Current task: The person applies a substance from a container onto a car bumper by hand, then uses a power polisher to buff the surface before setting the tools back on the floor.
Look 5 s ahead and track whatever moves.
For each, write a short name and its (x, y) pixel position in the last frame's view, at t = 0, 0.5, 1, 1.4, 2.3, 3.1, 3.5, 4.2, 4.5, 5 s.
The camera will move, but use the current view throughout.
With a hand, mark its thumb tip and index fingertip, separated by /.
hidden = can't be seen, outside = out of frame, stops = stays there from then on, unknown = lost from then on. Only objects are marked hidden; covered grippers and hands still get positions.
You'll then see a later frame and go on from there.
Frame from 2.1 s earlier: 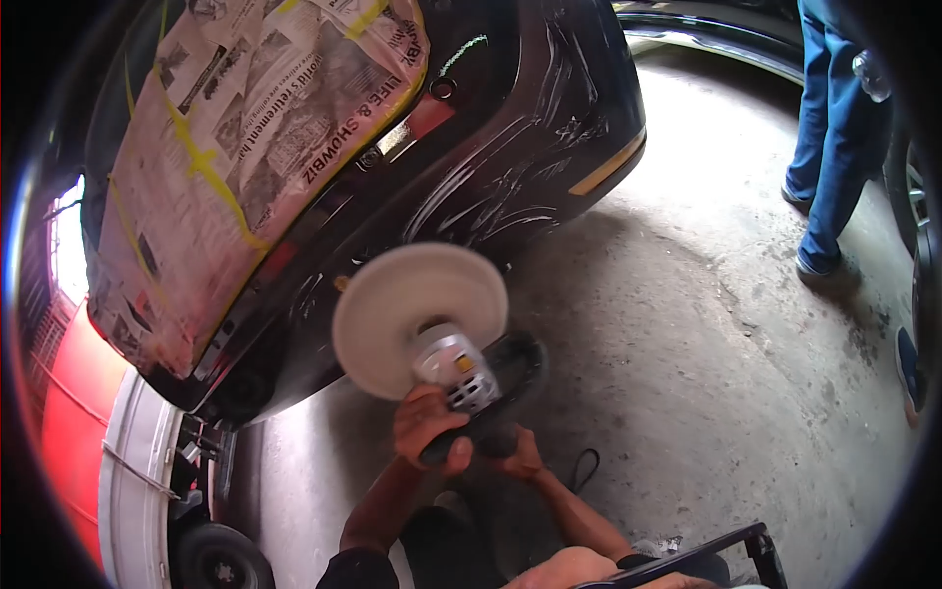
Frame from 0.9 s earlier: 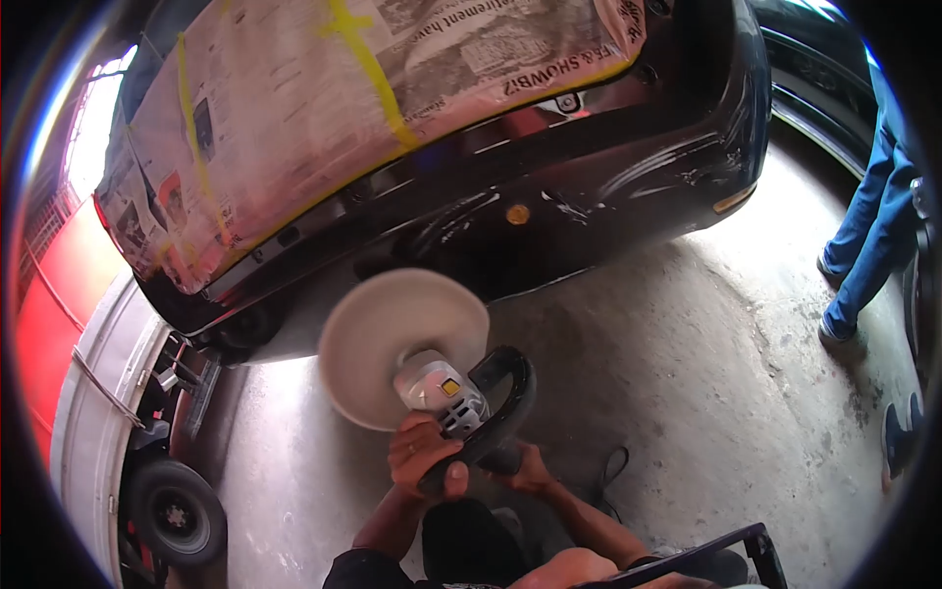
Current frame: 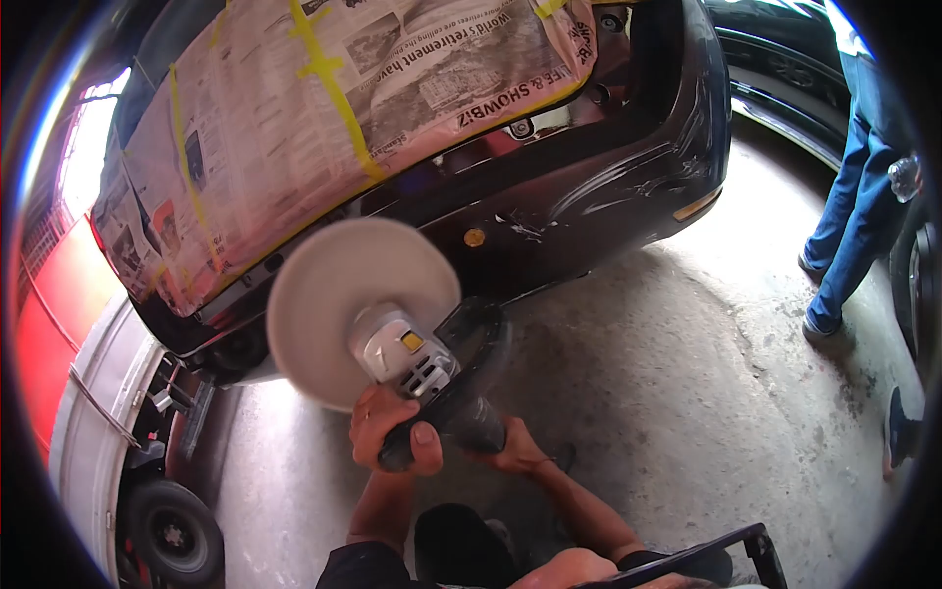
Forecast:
power polisher with round white pad: (405, 353) (417, 351) (483, 305) (489, 324) (536, 335) (544, 326) (422, 334) (452, 325) (535, 313) (531, 340)
left hand: (424, 426)/(403, 401) (450, 423)/(426, 399) (472, 373)/(462, 344) (513, 382)/(492, 363) (573, 400)/(572, 389) (596, 387)/(595, 368) (438, 406)/(426, 381) (429, 400)/(422, 376) (566, 371)/(550, 349) (570, 392)/(558, 373)
right hand: (467, 452)/(469, 423) (484, 461)/(482, 432) (564, 458)/(579, 418) (578, 455)/(580, 417) (555, 451)/(557, 429) (584, 455)/(587, 424) (539, 439)/(540, 398) (575, 451)/(589, 408) (614, 455)/(620, 416) (618, 465)/(619, 426)

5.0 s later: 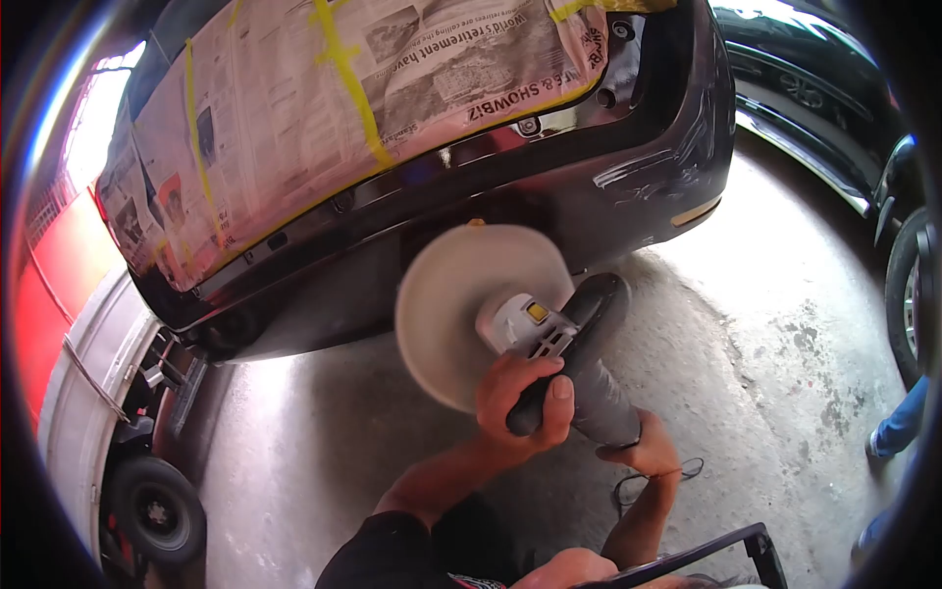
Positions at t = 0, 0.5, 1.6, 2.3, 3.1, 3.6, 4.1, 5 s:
power polisher with round white pad: (525, 330) (607, 269) (596, 194) (568, 182) (557, 333) (410, 354) (510, 351) (674, 262)
left hand: (561, 380)/(551, 361) (551, 336)/(552, 300) (521, 276)/(519, 253) (467, 278)/(466, 253) (506, 391)/(508, 382) (397, 423)/(385, 401) (540, 411)/(542, 392) (722, 294)/(727, 282)
right hand: (603, 459)/(607, 422) (598, 414)/(628, 393) (600, 334)/(617, 327) (593, 323)/(621, 301) (540, 449)/(556, 430) (473, 452)/(482, 412) (510, 464)/(511, 440) (581, 392)/(586, 382)

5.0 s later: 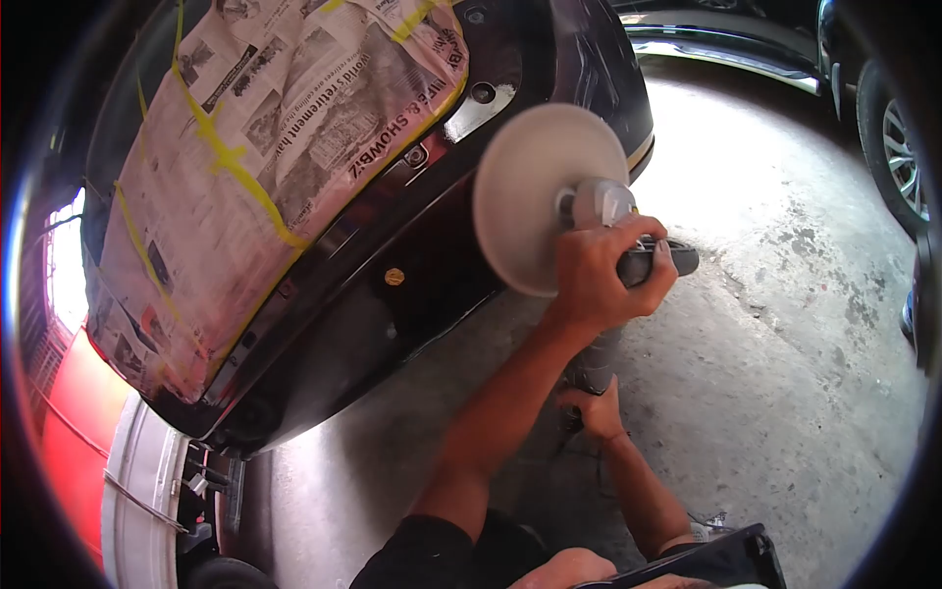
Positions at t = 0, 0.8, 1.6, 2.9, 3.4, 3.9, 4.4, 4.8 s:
power polisher with round white pad: (598, 236) (392, 356) (551, 226) (473, 383) (408, 459) (479, 397) (606, 300) (562, 338)
left hand: (651, 255)/(652, 239) (375, 429)/(375, 409) (601, 242)/(602, 230) (437, 460)/(433, 450) (398, 495)/(400, 490) (514, 438)/(515, 429) (668, 319)/(660, 311) (621, 366)/(619, 361)
right hand: (557, 395)/(560, 383) (485, 457)/(495, 424) (563, 403)/(564, 391) (489, 481)/(494, 466) (443, 517)/(443, 500) (465, 498)/(464, 482) (546, 434)/(544, 420) (521, 463)/(522, 446)

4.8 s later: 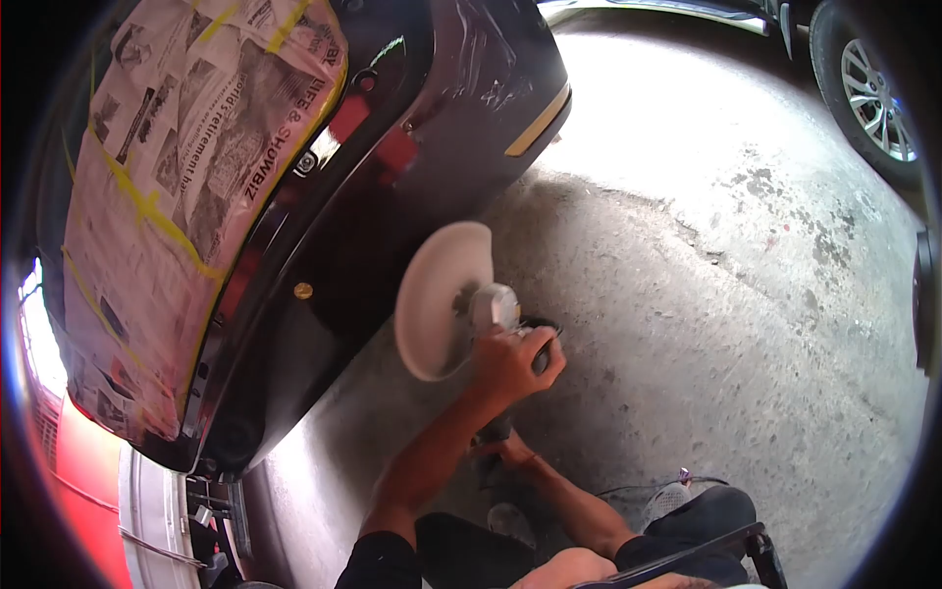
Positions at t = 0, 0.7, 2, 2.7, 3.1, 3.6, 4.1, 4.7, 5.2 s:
power polisher with round white pad: (492, 321) (380, 434) (437, 338) (460, 288) (359, 429) (460, 312) (384, 393) (391, 392) (378, 417)
left hand: (553, 346)/(550, 341) (411, 468)/(410, 459) (510, 377)/(496, 364) (491, 356)/(489, 335) (392, 476)/(387, 463) (476, 376)/(479, 367) (385, 460)/(386, 448) (360, 467)/(359, 452) (371, 487)/(361, 476)
right hand: (476, 450)/(475, 432) (427, 518)/(418, 501) (508, 426)/(496, 400) (490, 407)/(492, 383) (451, 474)/(443, 450) (467, 429)/(469, 411) (458, 445)/(458, 421) (451, 463)/(458, 437) (464, 473)/(467, 444)

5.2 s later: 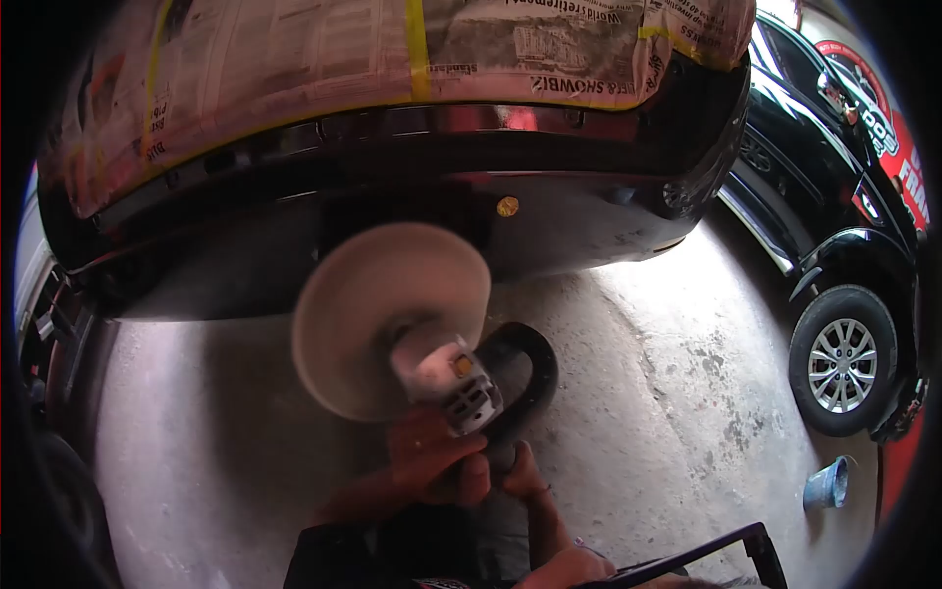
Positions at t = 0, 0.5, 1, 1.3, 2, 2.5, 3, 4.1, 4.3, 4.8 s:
power polisher with round white pad: (447, 377) (574, 325) (591, 317) (541, 342) (544, 345) (634, 297) (637, 290) (648, 243) (623, 292) (381, 362)
left hand: (480, 460)/(483, 443) (597, 394)/(604, 379) (617, 379)/(623, 366) (573, 409)/(577, 390) (575, 414)/(587, 399) (645, 353)/(654, 344) (634, 340)/(644, 328) (645, 302)/(659, 284) (626, 349)/(641, 338) (460, 473)/(444, 439)
right hand: (478, 470)/(485, 442) (569, 460)/(582, 442) (573, 461)/(587, 447) (561, 473)/(571, 447) (556, 468)/(566, 442) (572, 435)/(587, 426) (555, 414)/(571, 407) (547, 369)/(560, 367) (532, 408)/(543, 400) (416, 473)/(419, 438)

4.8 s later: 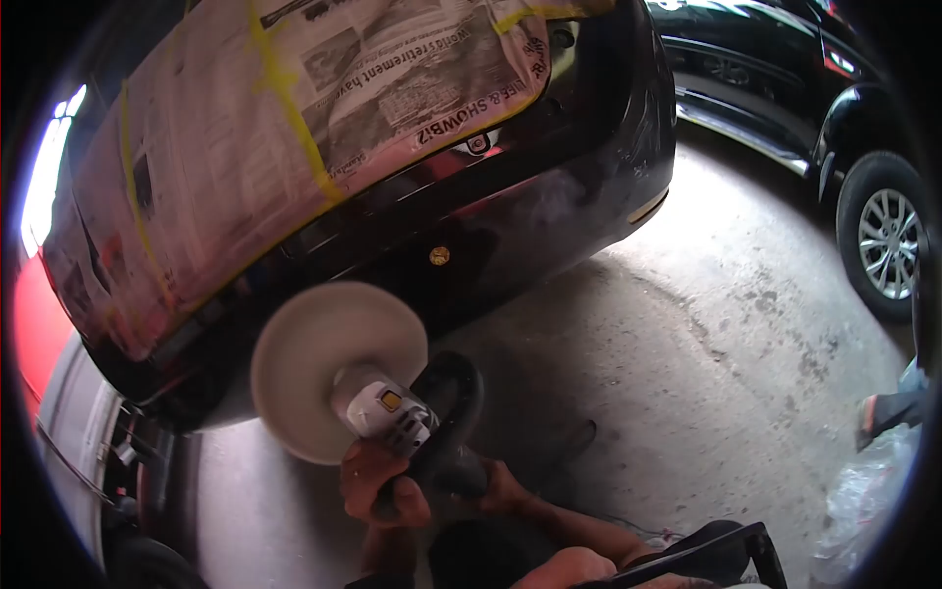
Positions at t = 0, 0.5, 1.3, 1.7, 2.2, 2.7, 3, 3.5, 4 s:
power polisher with round white pad: (383, 409) (383, 394) (560, 342) (426, 380) (282, 443) (378, 387) (328, 411) (390, 381) (373, 384)
left hand: (421, 484)/(408, 459) (424, 467)/(414, 443) (586, 399)/(591, 395) (413, 469)/(412, 447) (275, 512)/(273, 493) (342, 466)/(348, 448) (328, 481)/(330, 463) (382, 455)/(384, 437) (354, 461)/(354, 443)
right hand: (456, 498)/(456, 467) (476, 479)/(469, 443) (514, 462)/(518, 453) (462, 471)/(473, 446) (414, 476)/(404, 435) (423, 490)/(428, 462) (428, 489)/(426, 460) (436, 481)/(442, 450) (453, 477)/(458, 444)

